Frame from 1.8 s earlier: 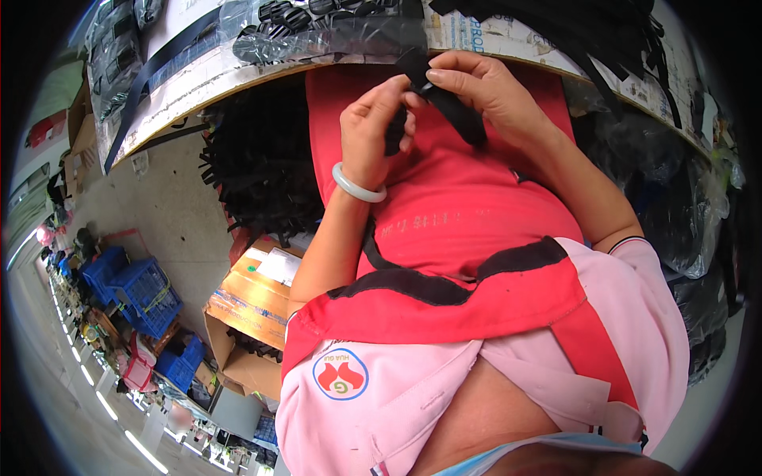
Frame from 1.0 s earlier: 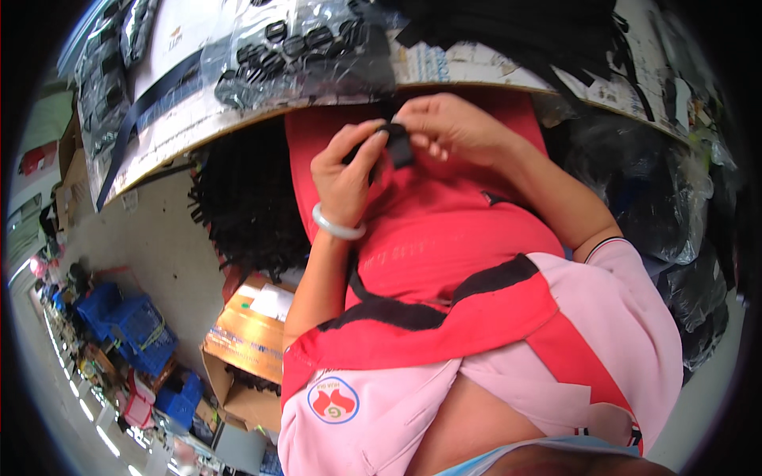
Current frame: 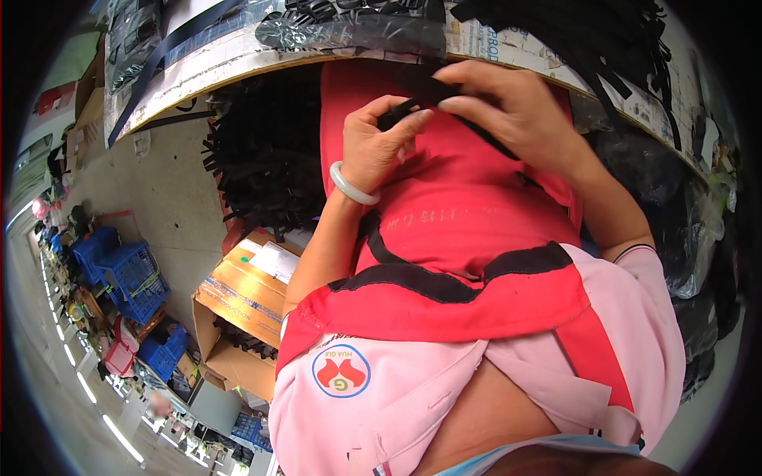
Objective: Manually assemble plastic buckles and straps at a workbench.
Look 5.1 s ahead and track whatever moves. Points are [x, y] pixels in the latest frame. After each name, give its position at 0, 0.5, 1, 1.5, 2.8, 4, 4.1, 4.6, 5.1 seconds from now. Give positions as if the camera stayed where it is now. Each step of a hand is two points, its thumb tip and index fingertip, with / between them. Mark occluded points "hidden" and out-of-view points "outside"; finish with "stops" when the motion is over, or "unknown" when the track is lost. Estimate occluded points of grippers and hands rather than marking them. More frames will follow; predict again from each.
black webbing strap: [474, 124] [474, 143] [467, 134] [464, 133] [429, 111] hidden hidden hidden hidden
black plastic buckle: [402, 109] [426, 135] [408, 93] [411, 92] [418, 87] hidden hidden hidden hidden
left hand: [423, 115]/[419, 114] [418, 135]/[423, 152] [404, 106]/[397, 98] [396, 104]/[404, 95] [411, 99]/[414, 89] [288, 192]/[258, 148] [360, 177]/[327, 115] [402, 128]/[403, 121] [413, 111]/[415, 106]
right hand: [453, 104]/[443, 81] [438, 124]/[426, 113] [439, 105]/[439, 117] [427, 91]/[416, 92] [433, 96]/[434, 91] [391, 129]/[391, 131] [375, 152]/[371, 152] [413, 120]/[410, 126] [527, 20]/[529, 3]

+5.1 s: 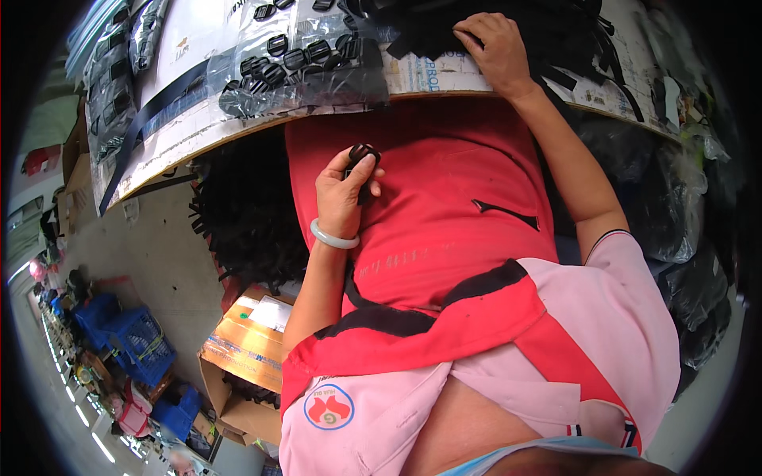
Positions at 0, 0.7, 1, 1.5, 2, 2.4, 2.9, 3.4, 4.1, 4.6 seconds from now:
black webbing strap: hidden [412, 48] [438, 167] [418, 172] [396, 157] [392, 169] [327, 212] hidden hidden hidden
black plastic buckle: [362, 155] [372, 136] [377, 129] [377, 139] [374, 136] [387, 153] [291, 250] hidden hidden hidden
black plastic buckle: hidden hidden hidden hidden hidden hidden hidden [298, 186] [348, 152] [352, 150]
left hand: [368, 158]/[369, 152] [370, 146]/[378, 146] [380, 146]/[378, 139] [366, 151]/[373, 137] [368, 140]/[372, 133] [376, 158]/[380, 148] [274, 247]/[281, 239] [300, 191]/[297, 180] [356, 167]/[353, 156] [361, 164]/[358, 153]
right hand: [459, 40]/[457, 23] [441, 69]/[441, 58] [395, 131]/[398, 136] [386, 131]/[381, 131] [394, 143]/[397, 134] [392, 143]/[389, 153] [409, 69]/[410, 65] [438, 7]/[441, 2] [360, 155]/[367, 161] [357, 138]/[354, 133]

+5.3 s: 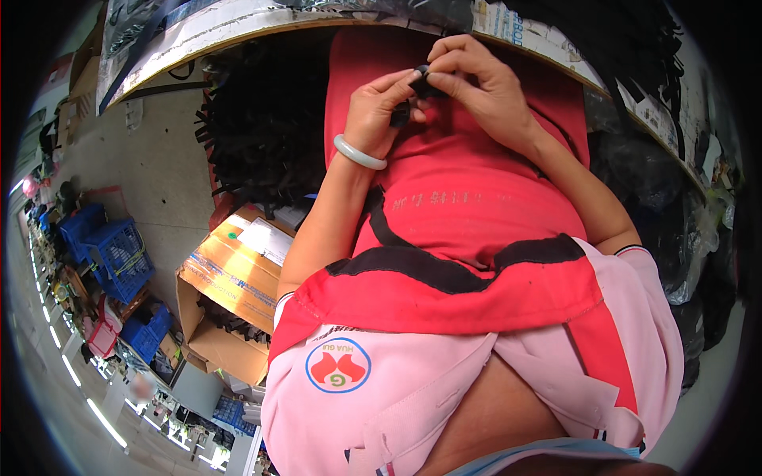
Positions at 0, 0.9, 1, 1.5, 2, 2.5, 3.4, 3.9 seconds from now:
black webbing strap: [431, 87] [436, 100] [435, 94] [329, 134] hidden hidden hidden hidden
black plastic buckle: [420, 77] [424, 73] [422, 71] [274, 163] hidden hidden hidden hidden
black webbing strap: hidden hidden hidden hidden [518, 42] [473, 110] [446, 83] [442, 94]
black plastic buckle: [399, 115] hidden hidden hidden [363, 99] [422, 64] [426, 67] [431, 71]
left hand: [412, 82]/[422, 73] [419, 80]/[418, 68] [417, 78]/[416, 67] [253, 152]/[257, 134] [368, 98]/[368, 76] [426, 74]/[434, 69] [419, 71]/[425, 68] [423, 82]/[424, 67]
right hand: [434, 78]/[428, 70] [434, 81]/[442, 91] [437, 70]/[441, 82] [503, 24]/[502, 18] [522, 55]/[522, 39] [446, 76]/[447, 89] [459, 80]/[450, 68] [444, 72]/[441, 64]

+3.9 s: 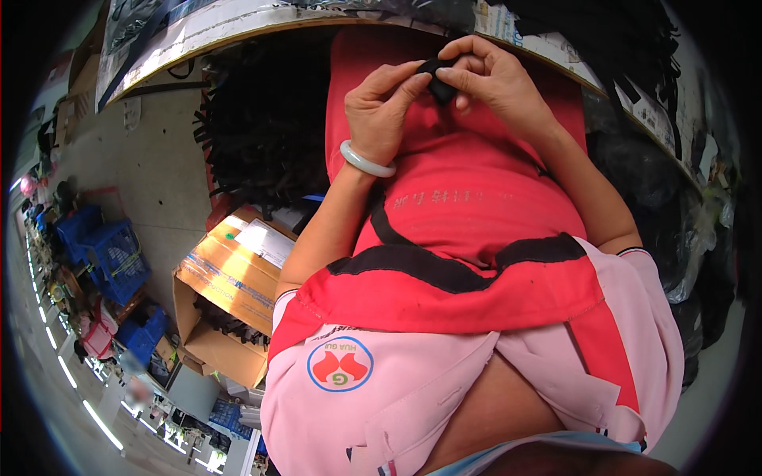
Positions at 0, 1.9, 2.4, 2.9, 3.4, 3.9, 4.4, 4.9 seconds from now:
handful of black plastic buckles: hidden outside outside outside outside [429, 83] [439, 93] [439, 97]
left hand: [424, 80]/[425, 65] outside outside outside outside [452, 58]/[458, 61] [454, 62]/[459, 76] [447, 59]/[458, 82]
right hand: [445, 69]/[442, 62] [443, 68]/[444, 74] [446, 71]/[446, 77] [442, 16]/outside outside [484, 53]/[475, 52] [546, 7]/[548, 3] [507, 62]/[494, 60]

